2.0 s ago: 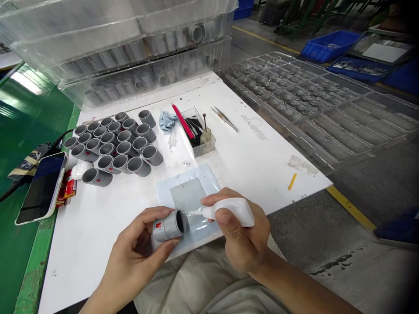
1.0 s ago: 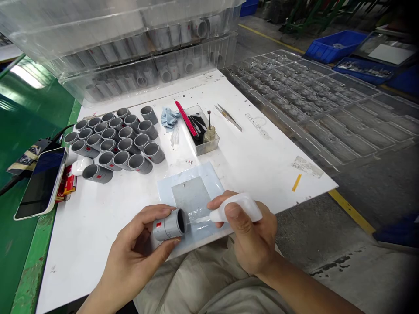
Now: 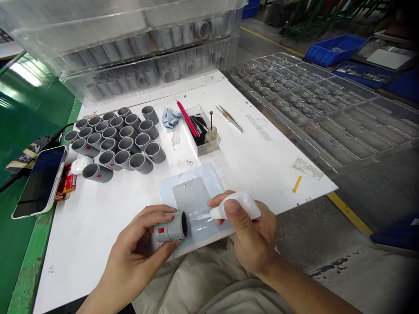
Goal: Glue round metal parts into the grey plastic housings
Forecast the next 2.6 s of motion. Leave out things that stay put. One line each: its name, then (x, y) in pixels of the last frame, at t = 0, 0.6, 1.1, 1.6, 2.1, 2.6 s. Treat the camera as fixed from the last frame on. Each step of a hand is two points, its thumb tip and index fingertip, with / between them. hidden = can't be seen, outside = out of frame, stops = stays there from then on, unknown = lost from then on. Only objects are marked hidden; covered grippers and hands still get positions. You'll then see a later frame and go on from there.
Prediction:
left hand: (172, 235)/(173, 219) (174, 235)/(173, 214) (176, 239)/(169, 220) (174, 236)/(168, 219) (173, 236)/(170, 228) (171, 235)/(169, 236)
right hand: (226, 201)/(211, 210) (236, 191)/(215, 200) (231, 192)/(211, 199) (228, 194)/(210, 202) (233, 192)/(214, 206) (223, 196)/(209, 209)

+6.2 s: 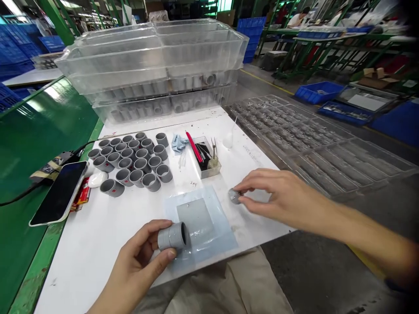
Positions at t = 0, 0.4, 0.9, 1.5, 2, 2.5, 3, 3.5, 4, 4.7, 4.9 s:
grey plastic housing: (172, 236) (174, 238) (174, 240) (175, 242) (173, 238) (177, 225) (185, 228) (187, 228) (184, 224) (189, 232) (192, 236)
round metal part: (234, 195) (196, 233) (191, 236) (191, 239) (189, 235) (187, 231) (185, 229) (186, 229) (184, 227) (188, 231) (192, 235)
thin metal rod tool: (214, 153) (214, 153) (214, 153) (214, 153) (214, 153) (214, 153) (214, 153) (222, 146) (190, 210) (235, 152) (229, 145)
left hand: (172, 243)/(169, 224) (172, 249)/(171, 232) (172, 250)/(171, 233) (173, 253)/(172, 236) (172, 250)/(172, 231) (177, 232)/(175, 192) (185, 238)/(176, 208) (186, 240)/(177, 209) (185, 236)/(175, 205) (187, 240)/(180, 212) (187, 243)/(187, 217)
right hand: (239, 200)/(234, 194) (201, 238)/(195, 226) (199, 244)/(190, 229) (198, 246)/(188, 229) (196, 235)/(193, 232) (199, 231)/(187, 226) (203, 199)/(192, 191) (223, 143)/(222, 143) (192, 213)/(186, 212) (240, 149)/(239, 148) (235, 140)/(233, 140)

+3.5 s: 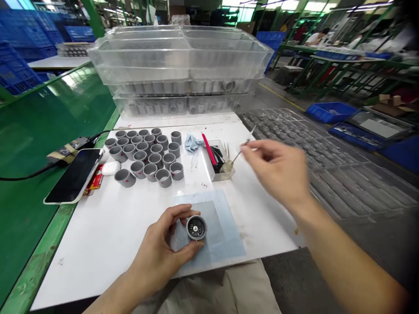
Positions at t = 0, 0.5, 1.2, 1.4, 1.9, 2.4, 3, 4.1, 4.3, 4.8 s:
grey plastic housing: (196, 228) (195, 224) (199, 232) (202, 237) (202, 235) (201, 236) (201, 236) hidden hidden hidden
white glue bottle: (241, 147) (241, 147) (241, 147) (241, 147) (241, 147) (241, 147) (241, 147) (241, 147) (246, 144) (259, 137)
round metal part: (196, 229) (194, 226) (198, 231) (202, 235) (202, 234) (202, 235) (202, 235) hidden hidden hidden
thin metal rod tool: (240, 152) (205, 210) (256, 158) (249, 152) (263, 149) (212, 226) (259, 177) hidden hidden hidden
left hand: (194, 239)/(188, 208) (194, 236)/(187, 204) (195, 239)/(191, 210) (195, 242)/(199, 217) stops
right hand: (243, 148)/(241, 149) (208, 213)/(203, 211) (265, 157)/(263, 155) (257, 147)/(255, 147) (272, 148)/(270, 148) (215, 226)/(211, 227) (262, 176)/(260, 174) (243, 151)/(249, 145) (243, 147)/(243, 148) (257, 136)/(251, 144)

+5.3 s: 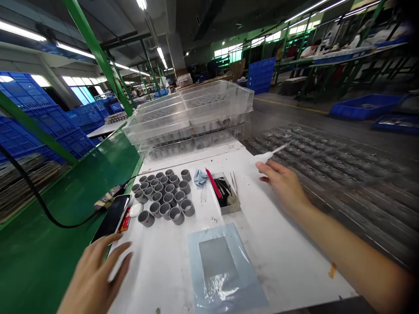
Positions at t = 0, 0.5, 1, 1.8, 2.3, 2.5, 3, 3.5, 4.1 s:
white glue bottle: (263, 160) (272, 157) (246, 203) (218, 233) (213, 232) (213, 233) (213, 233) (212, 231) (212, 229)
grey plastic housing: (177, 215) (185, 244) (181, 256) (184, 263) (185, 265) stops
left hand: (140, 252)/(144, 240) (182, 244)/(173, 255) (186, 263)/(182, 242) (186, 268)/(182, 247) (187, 267)/(185, 251) (187, 267)/(186, 251) (186, 266)/(186, 252) stops
right hand: (257, 164)/(256, 166) (271, 157)/(270, 151) (226, 200)/(223, 208) (198, 235)/(199, 238) (197, 234)/(211, 251) (197, 234)/(212, 252) (197, 234)/(213, 252) (198, 230)/(212, 251) (197, 228)/(207, 247)

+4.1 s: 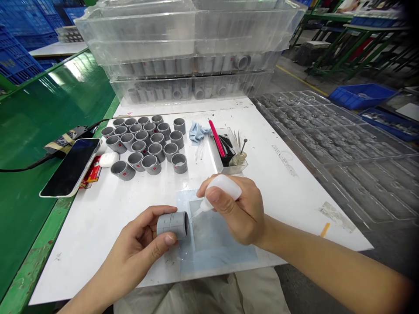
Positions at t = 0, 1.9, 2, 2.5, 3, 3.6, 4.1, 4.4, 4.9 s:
white glue bottle: (221, 190) (275, 266) (273, 265) (269, 263) (274, 264) (272, 251) (265, 252) (263, 251) (262, 252)
grey plastic housing: (172, 226) (185, 252) (185, 251) (185, 252) (185, 252) (183, 246) (183, 251) stops
left hand: (177, 226)/(176, 211) (190, 262)/(191, 235) (189, 262)/(191, 235) (189, 262)/(192, 235) (186, 263)/(192, 236) (181, 258)/(181, 250) (182, 256)/(184, 245) stops
right hand: (206, 188)/(211, 211) (262, 267)/(239, 249) (256, 264)/(242, 249) (251, 259)/(240, 248) (261, 257)/(242, 253) (260, 248)/(241, 241) (252, 247)/(235, 240) (250, 246)/(233, 240) (248, 247)/(233, 245)

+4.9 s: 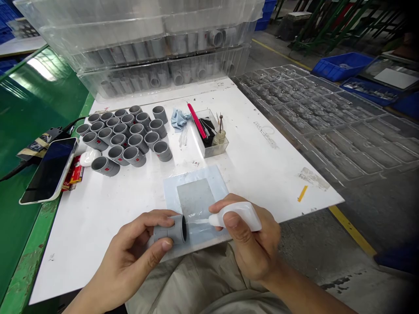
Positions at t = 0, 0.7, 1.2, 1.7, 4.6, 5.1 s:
white glue bottle: (238, 216) (245, 216) (240, 214) (232, 214) (238, 124) (238, 124)
left hand: (169, 234)/(172, 226) (170, 236)/(171, 214) (164, 234)/(170, 231) (164, 234)/(170, 235) unknown
right hand: (225, 214)/(214, 215) (234, 212)/(218, 217) (229, 209)/(216, 219) (219, 212)/(209, 219) (308, 118)/(313, 116) (284, 156)/(276, 152)

